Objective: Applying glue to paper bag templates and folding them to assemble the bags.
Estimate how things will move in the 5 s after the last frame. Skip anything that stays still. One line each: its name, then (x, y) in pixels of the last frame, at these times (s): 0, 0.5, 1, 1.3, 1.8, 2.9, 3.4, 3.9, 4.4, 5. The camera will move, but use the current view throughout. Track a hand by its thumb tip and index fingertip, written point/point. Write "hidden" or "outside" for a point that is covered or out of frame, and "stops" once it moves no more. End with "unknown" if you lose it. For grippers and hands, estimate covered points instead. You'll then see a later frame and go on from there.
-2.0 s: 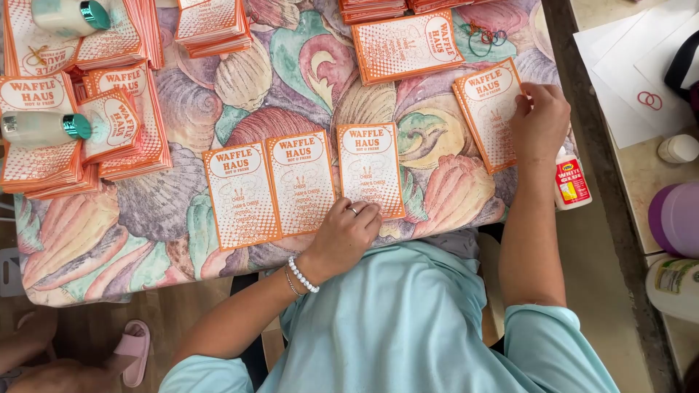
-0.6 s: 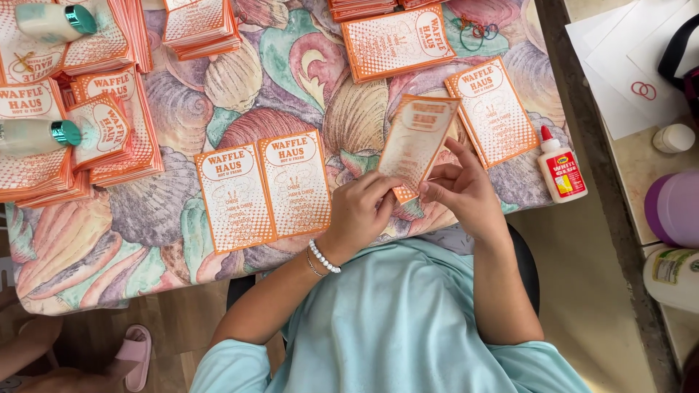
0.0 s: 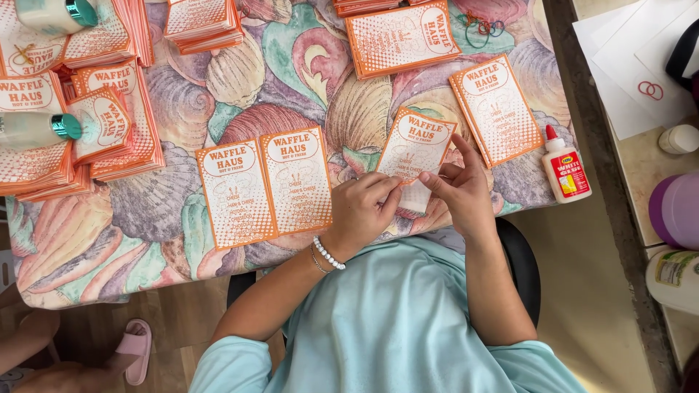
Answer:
orange and white paper bag template: (416, 156) (422, 133) (443, 140) (442, 140) (418, 153) (422, 149) stops
white glue bottle with red tip: (566, 169) (566, 169) (566, 169) (566, 169) (562, 168) (433, 189) (432, 213) (418, 202) (418, 203) (447, 196)
left hand: (402, 184)/(403, 181) (365, 181)/(340, 141) (391, 205)/(397, 183) (405, 229)/(400, 189) (377, 238)/(370, 207) (380, 240)/(379, 207) (377, 254)/(383, 214) (365, 267)/(380, 217) stops
right hand: (424, 175)/(453, 136) (473, 160)/(491, 123) (493, 136)/(492, 114) (496, 139)/(499, 113) (550, 198)/(563, 157) (423, 196)/(446, 170) (428, 220)/(454, 199) (416, 207)/(439, 188) (416, 209)/(437, 192) (447, 201)/(468, 189)

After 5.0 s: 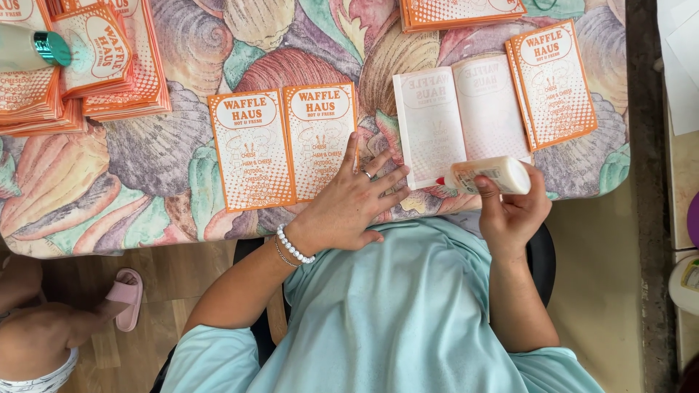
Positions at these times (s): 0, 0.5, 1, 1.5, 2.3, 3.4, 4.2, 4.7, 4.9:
orange and white paper bag template: (461, 120) (461, 120) (461, 120) (461, 120) (461, 120) (461, 120) (461, 120) (469, 127) (458, 145)
white glue bottle with red tip: (488, 177) (536, 170) (583, 164) (623, 171) (457, 164) (434, 93) (494, 28) (680, 154) (651, 162)
left hand: (381, 242)/(407, 194) (381, 241)/(410, 191) (383, 239)/(409, 189) (382, 237)/(408, 191) (377, 231)/(405, 192) (378, 227)/(403, 192) (383, 239)/(408, 175) (451, 111)/(490, 45) (440, 107)/(469, 58)
right hand: (483, 182)/(508, 171) (532, 166)/(556, 166) (583, 154)/(609, 160) (630, 165)/(649, 180) (454, 171)/(478, 151) (440, 95)/(463, 76) (518, 22)/(523, 12) (665, 162)/(697, 169) (635, 164)/(656, 179)

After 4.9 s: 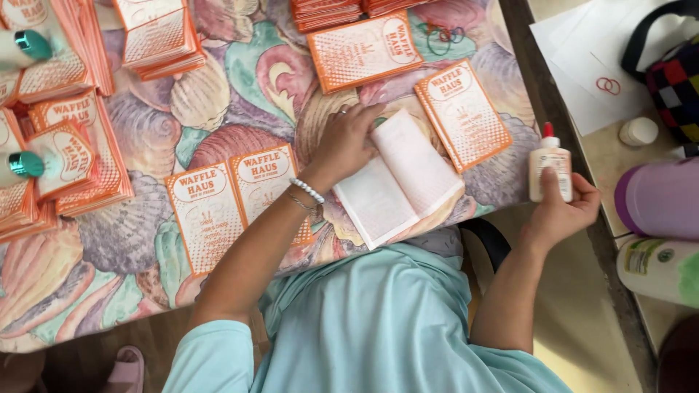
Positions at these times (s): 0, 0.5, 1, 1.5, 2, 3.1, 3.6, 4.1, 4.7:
orange and white paper bag template: (398, 179) (393, 206) (390, 250) (399, 222) (431, 185) (416, 210) (407, 218) (403, 223) (400, 206)
white glue bottle with red tip: (549, 169) (528, 172) stops
left hand: (373, 150)/(385, 107) (363, 174)/(371, 178) (373, 216)/(383, 228) (390, 215)/(396, 210) (379, 196)/(381, 200) (392, 188)/(386, 190) (382, 200)/(381, 197) (373, 202)/(372, 200) (376, 194)/(375, 185)
right hand: (550, 169)/(571, 179) (552, 170)/(571, 174) (400, 227)/(403, 217) (406, 213)/(415, 205) (489, 208)/(529, 129) (408, 204)/(460, 141) (405, 202)/(454, 148) (474, 181)/(530, 139) (403, 191)/(414, 181)

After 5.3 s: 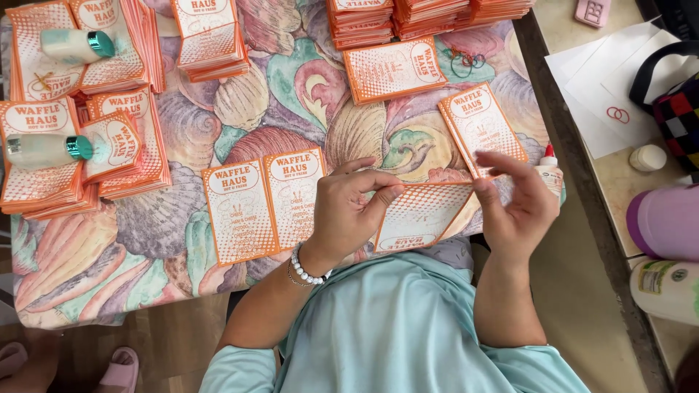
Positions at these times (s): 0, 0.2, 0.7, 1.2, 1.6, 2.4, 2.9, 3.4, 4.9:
orange and white paper bag template: (422, 215) (416, 212) (399, 204) (427, 181) (454, 197) (460, 201) (464, 206) (417, 198) (423, 202)
left hand: (400, 184)/(398, 185) (411, 187)/(410, 190) (367, 179)/(363, 179) (372, 195)/(366, 155) (409, 176)/(404, 176) (402, 177)/(405, 171) (401, 189)/(402, 184) (406, 185)/(412, 181) (418, 180)/(405, 180)
right hand: (470, 179)/(483, 158) (417, 186)/(423, 184) (527, 161)/(513, 168) (472, 197)/(508, 154) (521, 185)/(522, 174) (531, 185)/(561, 169) (535, 188)/(565, 170) (417, 190)/(423, 167) (443, 185)/(445, 193)

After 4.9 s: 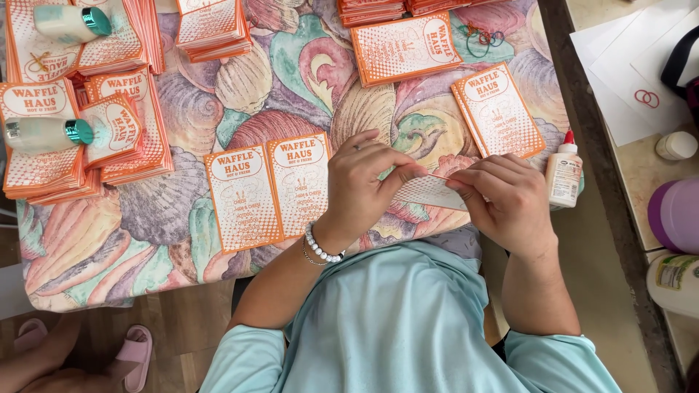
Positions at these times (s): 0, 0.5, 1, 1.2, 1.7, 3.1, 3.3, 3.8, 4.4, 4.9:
orange and white paper bag template: (433, 192) (433, 190) (439, 186) (432, 192) (436, 191) (416, 228) (472, 128) (498, 116) stops
orange and white paper bag template: (300, 184) (300, 184) (300, 184) (300, 184) (300, 184) (300, 184) (300, 184) (306, 175) (393, 163) (402, 141)
left hand: (428, 169)/(414, 169) (421, 173)/(419, 166) (377, 162)/(372, 160) (377, 166)/(371, 162) (382, 163)/(378, 162) (390, 196)/(399, 185) (367, 204)/(354, 171) (334, 226)/(334, 221) (406, 195)/(405, 195) (379, 207)/(361, 190)
right hand: (454, 175)/(455, 182) (453, 173)/(455, 179) (512, 194)/(538, 145) (500, 173)/(541, 141) (504, 168)/(543, 138) (446, 194)/(442, 174) (494, 115)/(516, 81) (526, 100)/(538, 78) (415, 182)/(425, 148) (455, 157)/(454, 142)

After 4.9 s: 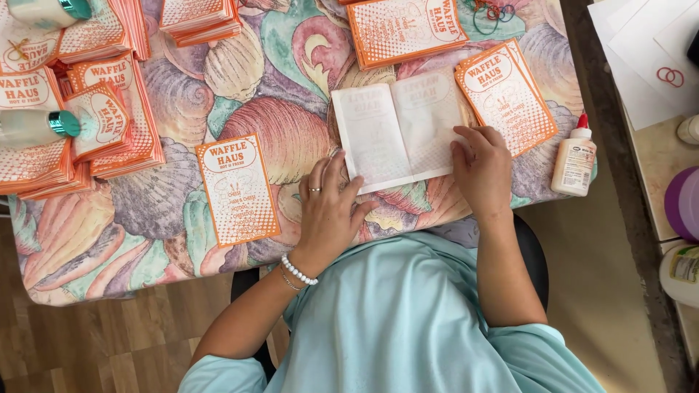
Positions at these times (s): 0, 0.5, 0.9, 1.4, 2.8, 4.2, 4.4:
white glue bottle with red tip: (575, 162) (575, 162) (575, 162) (585, 156) (385, 181) (446, 168) (457, 167)
left hand: (377, 200)/(358, 181) (369, 232)/(356, 192) (364, 242)/(354, 198) (362, 244)/(353, 201) (359, 250)/(355, 202) stops
right hand: (458, 145)/(457, 129) (427, 170)/(428, 165) (459, 170)/(457, 162) (576, 183)/(595, 159) (368, 199)/(387, 165) (436, 173)/(460, 154) (445, 166)/(473, 152)

